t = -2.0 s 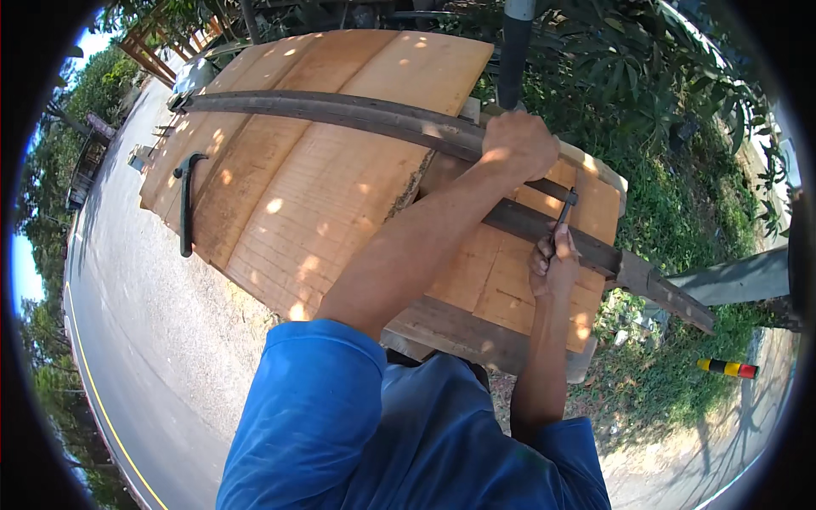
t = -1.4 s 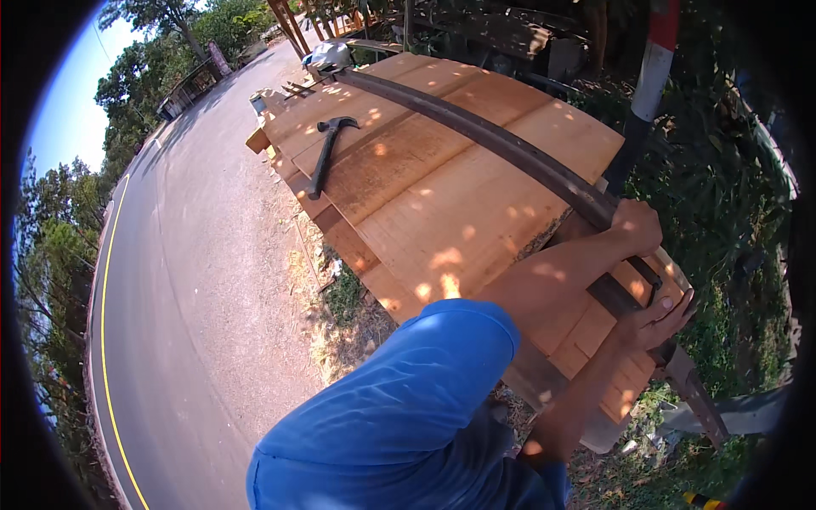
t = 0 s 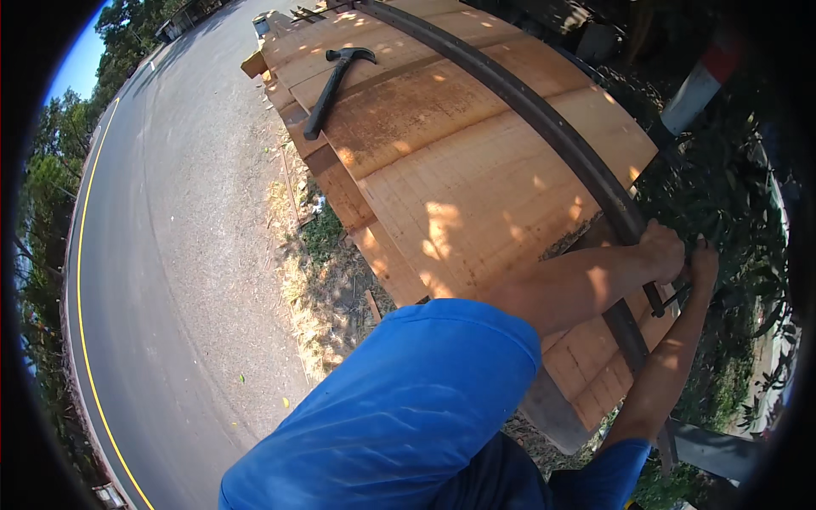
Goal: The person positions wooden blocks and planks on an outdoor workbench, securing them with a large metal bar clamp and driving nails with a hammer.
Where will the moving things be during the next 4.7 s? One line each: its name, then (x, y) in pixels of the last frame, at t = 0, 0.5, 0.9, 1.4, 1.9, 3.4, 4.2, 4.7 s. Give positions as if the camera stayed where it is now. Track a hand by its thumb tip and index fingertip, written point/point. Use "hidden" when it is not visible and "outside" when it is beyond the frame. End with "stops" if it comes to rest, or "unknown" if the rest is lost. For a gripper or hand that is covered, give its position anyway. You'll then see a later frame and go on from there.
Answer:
claw hammer with black handle: (331, 85) (331, 85) (335, 77) (353, 67) (328, 33) (342, 78) (374, 40) (416, 23)
long metal bar clamp: (535, 112) (500, 66) stops
left hand: (670, 276)/(665, 265) (252, 69)/(268, 78) (310, 66)/(313, 80) (307, 70)/(314, 77) (305, 73)/(311, 77) (318, 97)/(318, 105) (264, 49)/(290, 52) (465, 10)/(466, 10)
right hand: (700, 235)/(702, 239) (710, 189)/(722, 186) (340, 89)/(365, 67) (355, 75)/(369, 78) (346, 48)/(351, 32) (338, 101)/(352, 79) (366, 61)/(393, 57) (403, 35)/(418, 41)

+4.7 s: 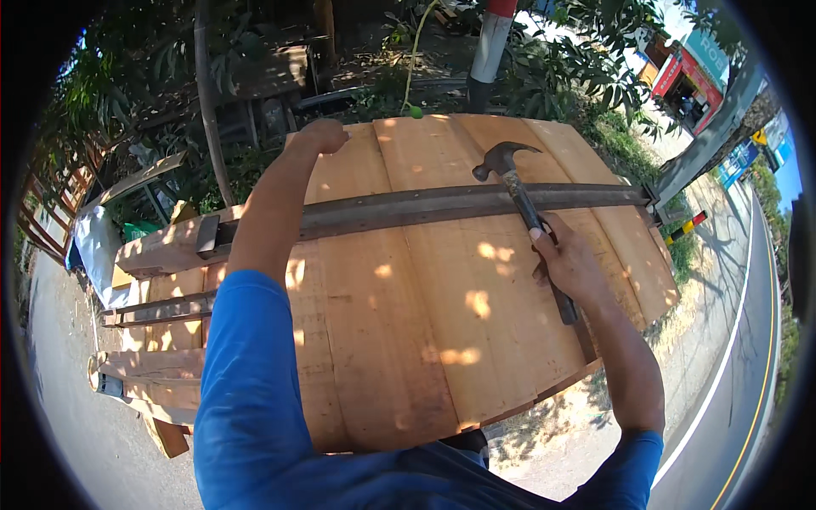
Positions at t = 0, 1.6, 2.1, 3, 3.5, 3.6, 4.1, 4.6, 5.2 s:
claw hammer with black handle: (527, 210) (432, 151) (475, 168) (577, 280) (480, 408) (498, 418) (555, 456) (484, 463) (448, 433)
left hand: (349, 135)/(336, 135) (381, 126)/(364, 126) (379, 120)/(358, 125) (254, 281)/(247, 239) (349, 460)/(360, 433) (350, 458)/(360, 434) (330, 431)/(334, 411) (327, 418)/(345, 399) (338, 402)/(354, 385)
right hand: (536, 236)/(535, 229) (456, 174)/(465, 171) (524, 191)/(531, 185) (592, 328)/(599, 299) (498, 458)/(511, 431) (510, 466)/(522, 441) (557, 491)/(556, 471) (509, 496)/(513, 472) (494, 466)/(494, 441)

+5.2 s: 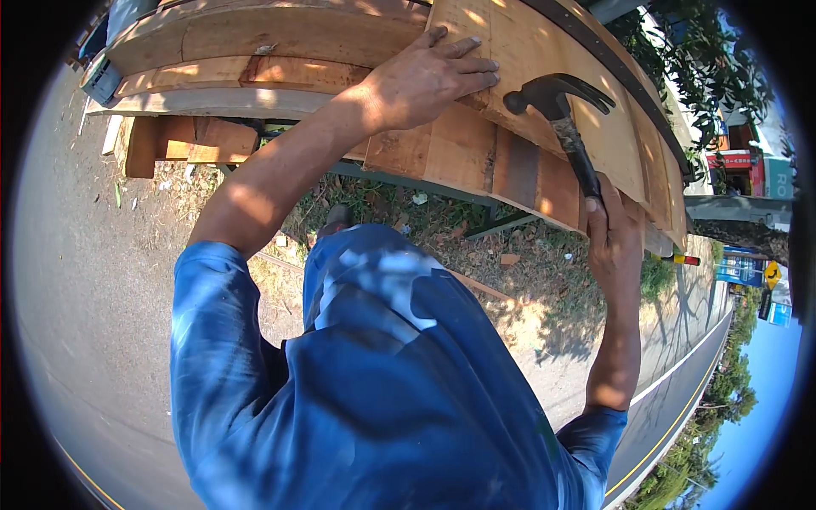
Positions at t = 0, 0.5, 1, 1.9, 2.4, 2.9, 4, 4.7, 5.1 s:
claw hammer with black handle: (574, 147) (563, 135) (549, 228) (441, 157) (445, 162) (441, 155) (456, 166) stops
left hand: (452, 88)/(491, 71) (444, 81)/(482, 64) (467, 115)/(482, 75) outside outside outside outside outside (556, 52)/(548, 34)
right hand: (609, 197)/(613, 171) (596, 191)/(598, 161) (561, 251)/(573, 230) (461, 191)/(476, 177) (471, 199)/(479, 182) (467, 198)/(481, 181) (540, 205)/(564, 183) (537, 248)/(567, 232) (472, 308)/(488, 293)

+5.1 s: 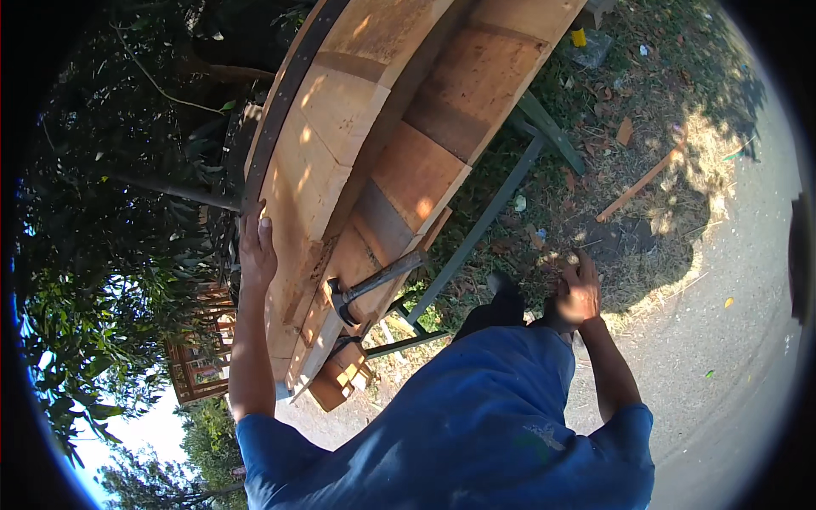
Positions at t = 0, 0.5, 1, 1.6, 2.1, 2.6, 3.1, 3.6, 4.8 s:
left hand: (263, 218)/(261, 203) (283, 226)/(279, 181) (311, 217)/(295, 175) (408, 323)/(363, 302) (481, 445)/(485, 447) (513, 455)/(521, 453) (481, 490)/(488, 488) (443, 480)/(448, 479) (356, 484)/(360, 484)
right hand: (568, 284)/(563, 259) (599, 305)/(603, 291) (577, 282)/(580, 270) (571, 253)/(565, 240) (595, 266)/(592, 257) (487, 351)/(488, 343) (398, 435)/(396, 432) (383, 413)/(379, 407) (317, 437)/(318, 433)

